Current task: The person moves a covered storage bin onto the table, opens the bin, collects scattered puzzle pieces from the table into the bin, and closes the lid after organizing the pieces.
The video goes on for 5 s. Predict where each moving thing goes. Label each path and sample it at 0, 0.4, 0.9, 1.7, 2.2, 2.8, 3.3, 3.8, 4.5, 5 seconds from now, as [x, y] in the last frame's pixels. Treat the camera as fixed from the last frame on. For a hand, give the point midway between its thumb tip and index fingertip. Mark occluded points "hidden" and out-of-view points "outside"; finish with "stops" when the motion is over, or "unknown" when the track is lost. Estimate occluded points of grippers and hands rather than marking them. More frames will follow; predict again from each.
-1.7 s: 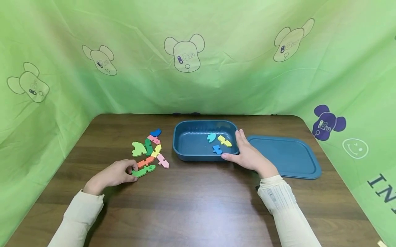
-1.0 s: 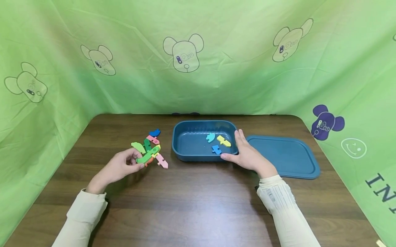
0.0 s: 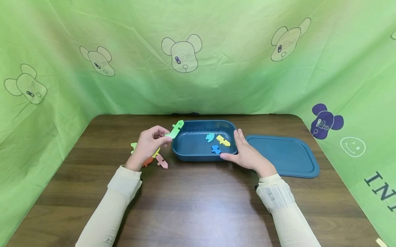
bright green long puzzle piece: [176, 130] [190, 125] [198, 127] [201, 132] [201, 146] stops
orange puzzle piece: [148, 162] [148, 162] [148, 162] [148, 162] [148, 162] [148, 162] [148, 162] [144, 162] [149, 151] [162, 142]
left hand: [181, 138] [194, 132] [204, 134] [209, 138] [208, 142] [178, 126] [159, 152] [151, 166] [155, 155] [166, 145]

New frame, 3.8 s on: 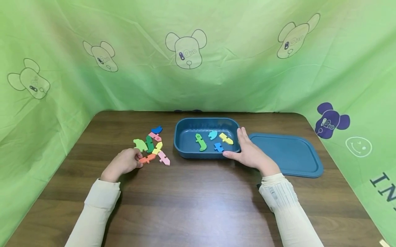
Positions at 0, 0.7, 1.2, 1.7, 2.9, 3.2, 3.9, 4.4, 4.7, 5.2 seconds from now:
orange puzzle piece: [147, 159] [153, 149] [165, 139] [179, 132] [210, 117] [218, 115] [225, 116] [217, 133] [217, 139] [214, 141]
left hand: [153, 163] [158, 152] [169, 142] [182, 135] [213, 120] [221, 118] [229, 120] [222, 134] [223, 139] [228, 117]

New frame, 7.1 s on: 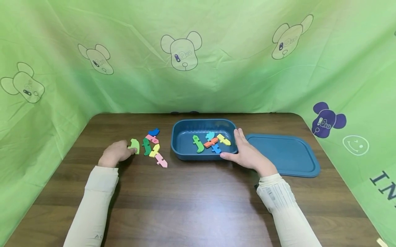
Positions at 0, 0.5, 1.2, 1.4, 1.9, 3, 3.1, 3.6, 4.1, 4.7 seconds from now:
wide lime green puzzle piece: [134, 145] [135, 145] [129, 145] [131, 145] [131, 134] [158, 127] [161, 127] [175, 131] [183, 137] [185, 140]
left hand: [142, 148] [143, 150] [133, 152] [133, 150] [135, 140] [161, 133] [164, 133] [178, 136] [185, 140] [186, 142]

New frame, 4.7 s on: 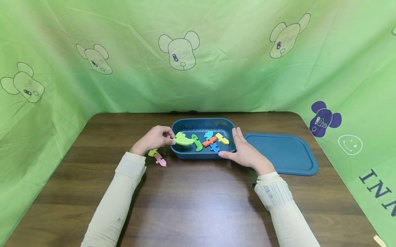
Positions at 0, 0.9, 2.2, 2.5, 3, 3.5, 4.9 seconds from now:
wide lime green puzzle piece: [183, 139] [188, 148] stops
dark green puzzle piece: [145, 148] [145, 148] [145, 140] [148, 137] [156, 132] [165, 131] [190, 129]
left hand: [184, 141] [162, 138] [150, 139] [153, 136] [161, 132] [170, 130] [196, 127]

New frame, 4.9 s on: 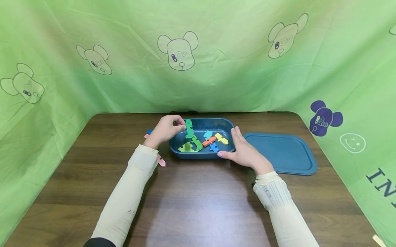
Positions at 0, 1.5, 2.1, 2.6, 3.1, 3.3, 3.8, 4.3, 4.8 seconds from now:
dark green puzzle piece: [189, 128] [216, 117] [221, 116] [221, 125] [224, 130] [221, 143] stops
left hand: [195, 127] [222, 116] [227, 115] [227, 123] [230, 128] [231, 129] [213, 109] [170, 128] [163, 137]

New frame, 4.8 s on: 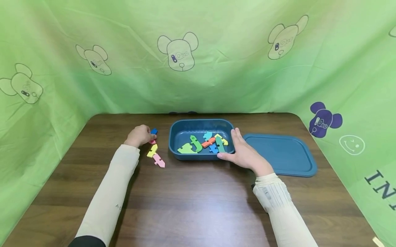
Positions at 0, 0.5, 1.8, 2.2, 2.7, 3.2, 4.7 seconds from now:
short pink puzzle piece: [152, 142] [147, 145] [152, 132] [158, 128] [169, 127] [181, 125] [212, 113]
left hand: [163, 138] [157, 142] [160, 131] [166, 127] [176, 126] [188, 123] [217, 113]

